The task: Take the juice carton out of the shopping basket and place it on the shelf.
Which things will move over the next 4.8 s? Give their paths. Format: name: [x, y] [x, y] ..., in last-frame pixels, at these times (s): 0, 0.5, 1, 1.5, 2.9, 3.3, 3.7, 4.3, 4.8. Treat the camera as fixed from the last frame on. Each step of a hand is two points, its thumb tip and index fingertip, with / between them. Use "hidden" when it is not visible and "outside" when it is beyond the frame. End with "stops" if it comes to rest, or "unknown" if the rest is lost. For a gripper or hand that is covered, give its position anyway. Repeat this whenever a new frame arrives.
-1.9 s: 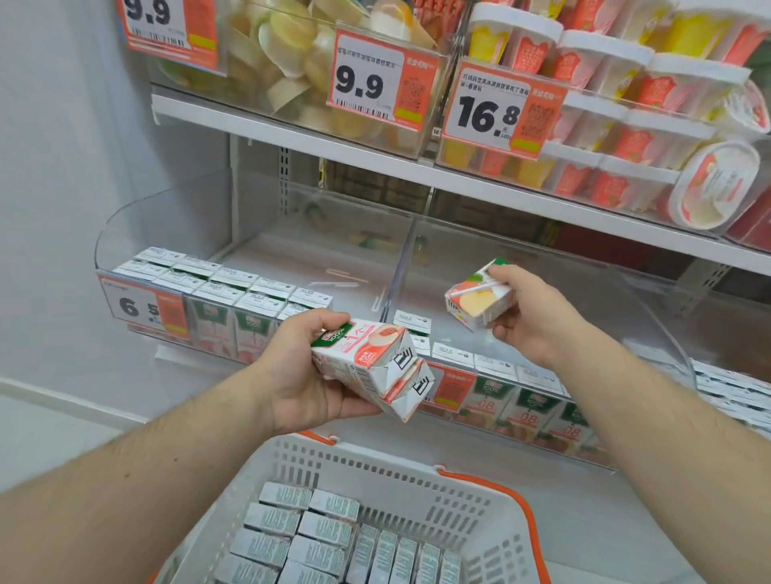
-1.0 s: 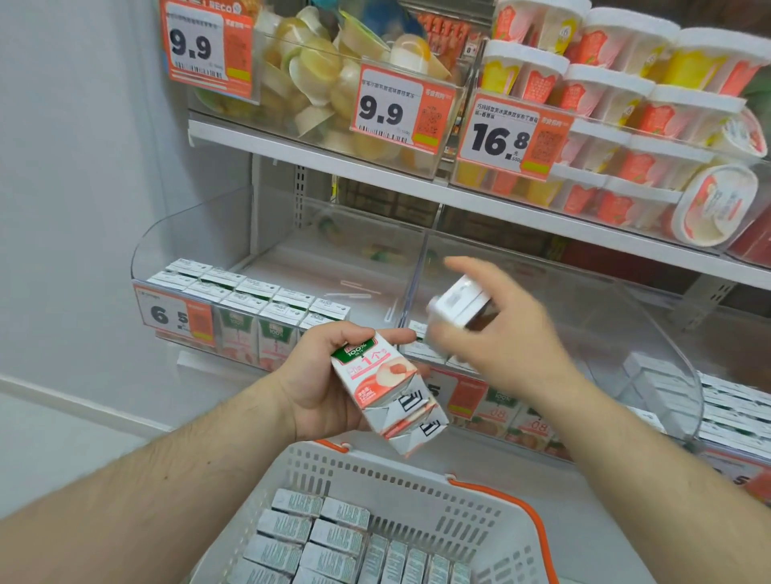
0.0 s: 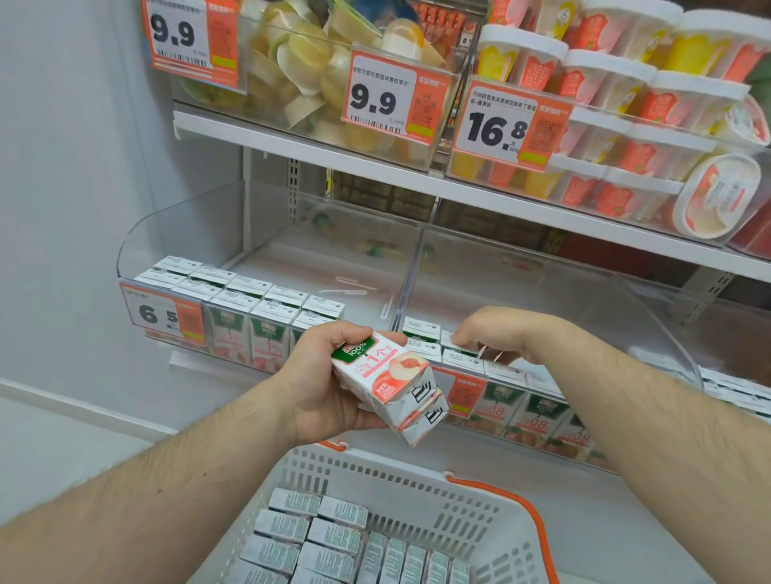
white peach juice carton: [383, 374] [357, 385] [368, 359] [347, 354] [359, 310] [360, 319] stops
white peach juice carton: [416, 415] [351, 335] [387, 307] [352, 302] [377, 297] [366, 303] [309, 249] [204, 255] [196, 256]
left hand: [374, 340]/[413, 346] [376, 367]/[383, 283] [330, 408]/[356, 282] [379, 397]/[355, 304] [328, 342]/[330, 343] [321, 343]/[327, 347] [185, 275]/[176, 255] [194, 293]/[153, 269] [197, 294]/[161, 279]
right hand: [456, 344]/[457, 353] [338, 435]/[341, 300] [343, 407]/[380, 283] [331, 386]/[339, 266] [355, 322]/[363, 309] [346, 302]/[357, 312] [319, 225]/[313, 240] [194, 241]/[196, 254] [206, 260]/[210, 281]

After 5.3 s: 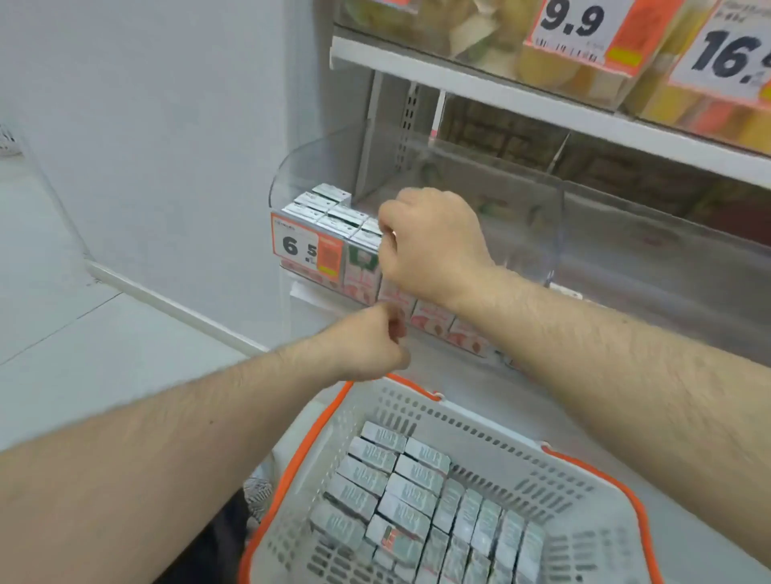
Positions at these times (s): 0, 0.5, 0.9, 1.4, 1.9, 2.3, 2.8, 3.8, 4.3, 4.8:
white juice carton with orange fruit: [394, 541] [394, 541] [394, 541] [410, 539] [536, 474] [685, 415] [710, 389] [754, 318] [705, 332] hidden
white peach juice carton: [404, 515] [404, 515] [404, 515] [413, 513] [502, 482] [603, 413] [607, 377] [667, 339] [647, 337] [639, 373]
white peach juice carton: [411, 494] [411, 494] [423, 491] [441, 487] [463, 483] [521, 405] [528, 371] [570, 342] [563, 338] [566, 353]
left hand: [405, 357]/[403, 338] [416, 452]/[420, 429] [419, 461]/[414, 448] [424, 463]/[414, 455] [475, 433]/[429, 396] [572, 406]/[582, 406] [583, 367]/[589, 365] [599, 347]/[592, 328] [597, 346]/[593, 331] [627, 377]/[617, 341]
right hand: [393, 236]/[393, 237] [425, 491]/[423, 486] [386, 558]/[407, 486] [398, 575]/[419, 483] [513, 501]/[462, 466] [630, 418]/[533, 381] [629, 378]/[588, 338] [700, 300]/[736, 290] [641, 331]/[656, 351] [611, 305]/[595, 280]

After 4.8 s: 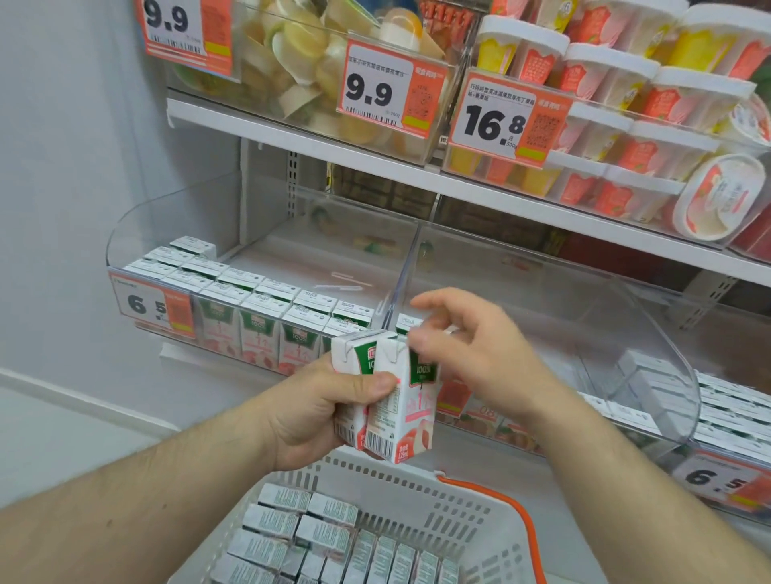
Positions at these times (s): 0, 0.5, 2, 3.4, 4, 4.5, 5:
white peach juice carton: [402, 399] [401, 305] [223, 256] stops
white peach juice carton: [353, 388] [290, 330] [175, 298] [250, 264] [254, 266] stops
left hand: [401, 404]/[424, 367] [305, 345]/[337, 299] [174, 315]/[216, 269] [191, 278]/[209, 298] [169, 269]/[187, 280] [192, 284]/[199, 285] [247, 445]/[245, 453]
right hand: [399, 337]/[402, 313] [409, 274]/[396, 293] [225, 212]/[227, 227] [260, 275]/[263, 274] [189, 207]/[211, 260] [198, 201]/[227, 245] [236, 395]/[248, 413]

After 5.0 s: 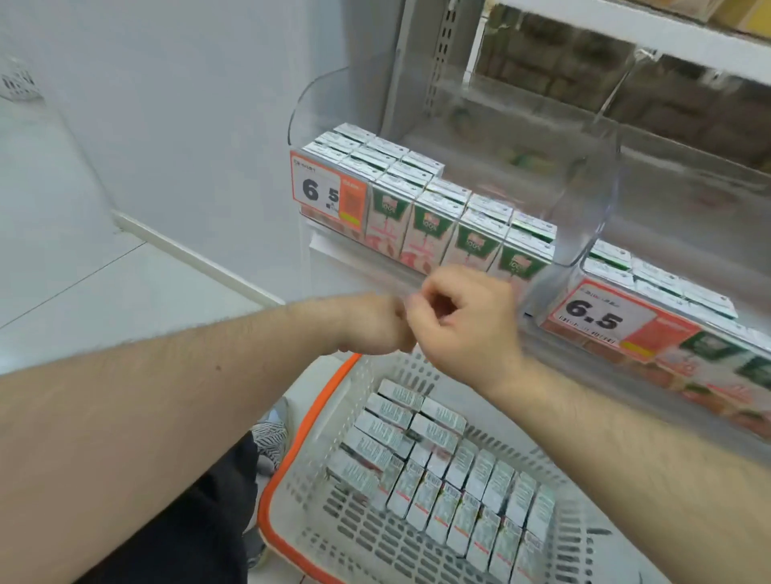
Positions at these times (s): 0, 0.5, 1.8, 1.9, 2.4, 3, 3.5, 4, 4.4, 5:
white peach juice carton: [354, 473] [354, 473] [677, 376] [719, 362] [666, 316] [708, 222] [501, 130] [457, 182] stops
white peach juice carton: [367, 449] [367, 449] [592, 371] [629, 355] [595, 314] [549, 177] [421, 131] [411, 140] [430, 166] [534, 135]
white peach juice carton: [379, 430] hidden [552, 374] [578, 361] [549, 319] [502, 189] [376, 153] [369, 159] [381, 173] [422, 182]
left hand: [413, 342]/[406, 349] [400, 385]/[385, 386] [581, 383]/[567, 374] [610, 372]/[623, 376] [601, 345]/[600, 318] [537, 222]/[531, 194] [404, 161]/[421, 148] [400, 164]/[416, 152] [424, 192]/[445, 168] [470, 187]/[459, 174]
right hand: [421, 292]/[429, 312] [334, 502]/[373, 438] [655, 385]/[535, 347] [677, 361]/[565, 332] [650, 320]/[591, 286] [681, 166]/[638, 181] [481, 104]/[513, 99] [459, 153]/[457, 188] [467, 102]/[462, 119] [530, 97]/[537, 100]

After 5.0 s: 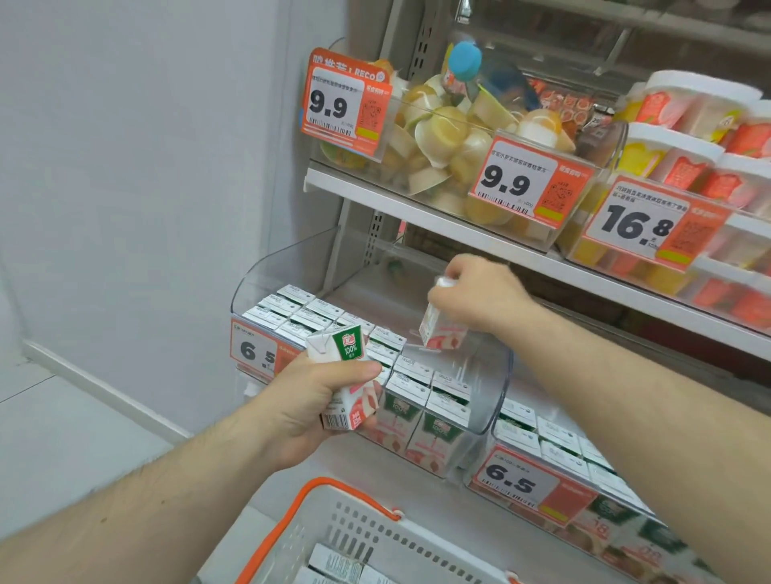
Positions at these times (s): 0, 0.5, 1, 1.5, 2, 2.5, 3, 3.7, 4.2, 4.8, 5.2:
white peach juice carton: [443, 315] [420, 354] stops
white peach juice carton: [343, 377] [350, 377] [377, 370] [469, 339] [456, 369] stops
white peach juice carton: outside outside outside outside outside outside outside outside [423, 480] [397, 422] [397, 287]
white peach juice carton: outside outside outside outside outside outside outside outside [377, 460] [347, 403] [262, 335]
left hand: [386, 378]/[380, 356] [384, 384]/[386, 364] [392, 418]/[390, 358] [403, 402]/[391, 378] [392, 422]/[398, 389] [409, 525]/[423, 507] [370, 572]/[376, 555] [361, 562]/[366, 531] [421, 505]/[433, 462] [391, 423]/[404, 381] [277, 340]/[291, 321]
right hand: [437, 289]/[444, 287] [413, 349]/[410, 343] [349, 347]/[355, 345] [457, 309]/[468, 320] [423, 336]/[435, 380] [415, 347]/[424, 356] outside/[387, 573] outside [408, 521]/[377, 453] [374, 395]/[385, 375] [400, 267]/[403, 273]

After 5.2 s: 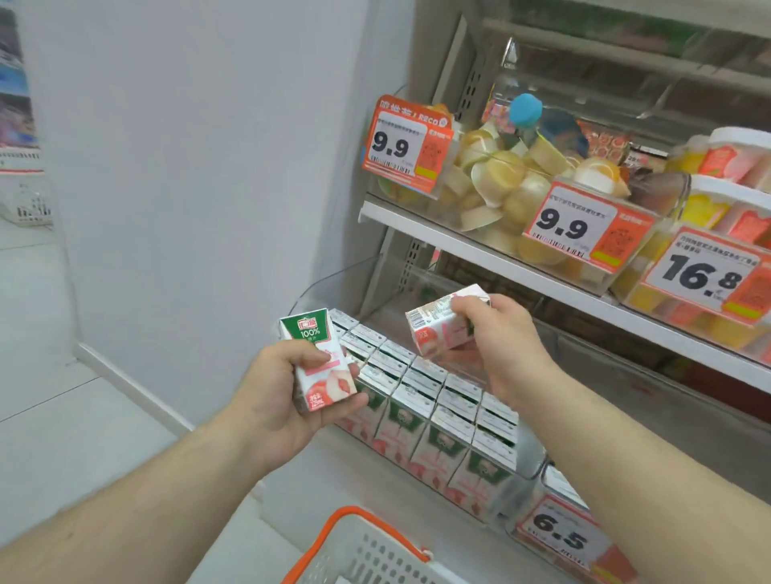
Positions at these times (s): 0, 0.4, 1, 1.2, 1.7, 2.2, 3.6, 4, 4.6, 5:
white peach juice carton: [448, 320] [374, 305] [353, 311] stops
white peach juice carton: [318, 359] [326, 363] [327, 361] [329, 364] [366, 362] [401, 312] [380, 329] stops
pair of peach juice cartons: outside outside outside outside outside outside outside outside outside [421, 513]
left hand: [334, 365]/[346, 348] [337, 378]/[352, 353] [341, 375]/[355, 350] [346, 376]/[354, 351] [386, 393]/[388, 356] [357, 352]/[345, 354] outside/[356, 578] [367, 571]/[360, 557] [361, 541]/[367, 508] [424, 503]/[439, 489]
right hand: [453, 301]/[453, 307] [366, 302]/[383, 305] [363, 315]/[356, 322] [357, 315]/[353, 330] [364, 330]/[353, 332] [401, 295]/[416, 301] [394, 504]/[393, 525] outside/[351, 581] outside [429, 554]/[396, 489]

